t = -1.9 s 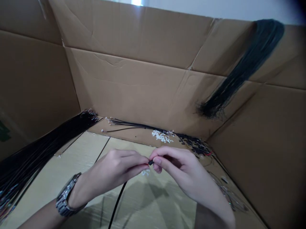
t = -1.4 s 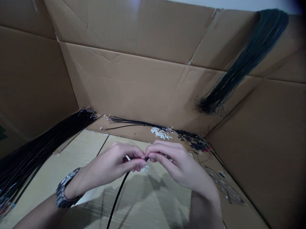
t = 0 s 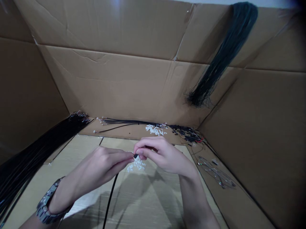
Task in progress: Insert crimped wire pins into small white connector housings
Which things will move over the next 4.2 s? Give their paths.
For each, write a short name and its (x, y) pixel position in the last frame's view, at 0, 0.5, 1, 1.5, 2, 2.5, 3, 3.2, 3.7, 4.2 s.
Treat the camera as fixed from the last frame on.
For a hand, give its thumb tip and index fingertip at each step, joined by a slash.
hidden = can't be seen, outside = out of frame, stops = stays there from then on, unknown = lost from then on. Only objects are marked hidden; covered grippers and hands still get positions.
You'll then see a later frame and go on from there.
black cable with crimped wire ends: (112, 191) (112, 187) (111, 186) (110, 188) (119, 186) (112, 172) (113, 164) stops
short black heat-shrink sleeve: (136, 156) (134, 152) (132, 150) (130, 154) (136, 148) (143, 153) (138, 151) (141, 148) (138, 151) (137, 151)
left hand: (131, 161)/(136, 161) (130, 156)/(133, 159) (131, 156)/(130, 157) (132, 158)/(122, 147) (132, 166)/(134, 164) (134, 162)/(140, 166) (133, 157)/(135, 165) (133, 154)/(133, 164) (131, 157)/(133, 167) (130, 156)/(129, 166)
right hand: (138, 149)/(133, 157) (136, 150)/(132, 154) (135, 150)/(130, 152) (133, 155)/(127, 157) (140, 147)/(135, 149) (143, 153)/(140, 154) (136, 148)/(139, 159) (137, 150)/(135, 150) (139, 152)/(135, 152) (137, 149)/(136, 162)

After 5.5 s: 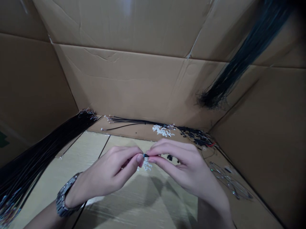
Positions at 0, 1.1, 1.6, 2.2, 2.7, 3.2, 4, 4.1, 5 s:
black cable with crimped wire ends: (123, 167) (123, 169) (122, 169) (124, 172) (119, 173) (114, 170) (124, 160) (124, 161) (124, 189)
short black heat-shrink sleeve: (147, 156) (147, 158) (145, 159) (147, 163) (146, 157) (138, 152) (136, 154) (135, 154) (127, 179)
left hand: (141, 157)/(140, 168) (142, 161)/(141, 173) (144, 163)/(137, 175) (141, 163)/(142, 180) (145, 158)/(144, 174) (136, 156)/(136, 164) (144, 157)/(148, 153) (145, 157)/(150, 156) (149, 149)/(149, 155)
right hand: (149, 159)/(146, 160) (148, 161)/(145, 159) (146, 161)/(144, 159) (150, 166)/(145, 165) (149, 160)/(146, 168) (144, 150)/(143, 158) (149, 152)/(153, 164) (148, 153)/(150, 165) (167, 148)/(169, 153)

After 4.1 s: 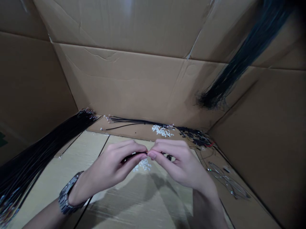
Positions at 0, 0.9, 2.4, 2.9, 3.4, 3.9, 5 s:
black cable with crimped wire ends: (123, 161) (123, 189) (118, 176) (116, 176) (113, 181) (111, 185) (112, 183)
short black heat-shrink sleeve: (134, 154) (126, 179) hidden hidden hidden hidden (107, 193)
short black heat-shrink sleeve: hidden (167, 148) (144, 161) (149, 151) (149, 156) (140, 160) (139, 159)
left hand: (144, 157)/(149, 156) (148, 149)/(148, 155) (134, 161)/(132, 169) (140, 159)/(140, 164) (136, 157)/(135, 162) (137, 160)/(138, 165) (137, 160)/(135, 163)
right hand: (147, 153)/(149, 165) (166, 148)/(168, 153) (136, 164)/(130, 159) (143, 155)/(142, 151) (145, 160)/(138, 153) (141, 166)/(137, 165) (146, 163)/(136, 163)

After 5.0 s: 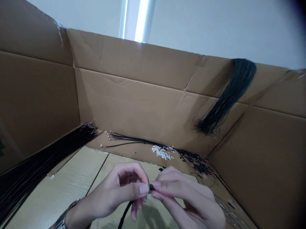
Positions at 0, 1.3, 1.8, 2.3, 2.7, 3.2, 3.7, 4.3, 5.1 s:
black cable with crimped wire ends: (126, 212) (122, 215) (127, 211) (129, 216) (127, 187) (128, 189) (130, 184) (150, 213) (143, 200)
short black heat-shrink sleeve: (121, 223) outside (120, 226) outside hidden hidden hidden outside (140, 225)
short black heat-shrink sleeve: (152, 187) (151, 191) (150, 189) (158, 180) (154, 178) (147, 180) (143, 175) (145, 226) (141, 214)
left hand: (150, 188)/(146, 191) (152, 194)/(146, 197) (152, 192)/(148, 163) (149, 194)/(143, 208) (144, 184)/(152, 179) (146, 183)/(145, 195) (154, 177)/(150, 188) (156, 205)/(154, 208) unknown
right hand: (157, 192)/(152, 192) (157, 195)/(150, 197) (154, 190)/(143, 190) (161, 180)/(156, 182) (158, 179)/(151, 180) (151, 179)/(149, 186) (156, 173)/(156, 184) (202, 157)/(198, 166) unknown

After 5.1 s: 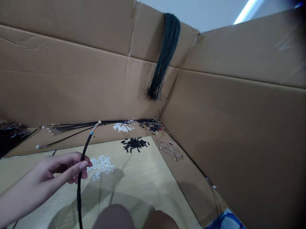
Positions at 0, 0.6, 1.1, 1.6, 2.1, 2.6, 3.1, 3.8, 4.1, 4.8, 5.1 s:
black cable with crimped wire ends: (79, 186) (79, 179) (61, 185) (58, 197) (60, 204) (63, 205) (64, 206) (64, 199) (63, 200) (63, 208) (66, 207)
short black heat-shrink sleeve: (73, 213) (78, 204) (60, 217) outside outside outside outside outside outside outside outside
short black heat-shrink sleeve: (75, 201) (78, 194) (60, 204) (48, 227) outside outside outside outside outside outside outside

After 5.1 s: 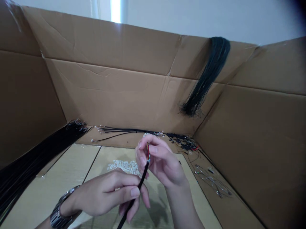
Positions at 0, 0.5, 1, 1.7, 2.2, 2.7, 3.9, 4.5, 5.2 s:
black cable with crimped wire ends: (138, 190) (138, 190) (135, 185) (120, 194) (117, 192) (132, 193) (144, 205) outside outside
short black heat-shrink sleeve: (122, 221) (123, 219) (124, 216) (114, 222) (110, 218) (127, 220) outside outside outside
short black heat-shrink sleeve: (128, 211) (127, 208) (127, 206) (117, 211) (113, 207) (130, 208) (144, 223) outside outside
left hand: (142, 188)/(147, 210) (137, 202)/outside (139, 181)/(139, 199) (124, 150)/(125, 151) (120, 141)/(118, 145) (122, 152)/(122, 153) (126, 162)/(127, 165) (126, 169)/(130, 172) (128, 169)/(129, 172)
right hand: (147, 147)/(142, 149) (143, 151)/(138, 155) (149, 146)/(148, 149) (125, 153)/(124, 157) (125, 144)/(124, 147) (126, 143)/(129, 145) (126, 164)/(131, 167) (130, 178)/(134, 175) (136, 173)/(136, 175)

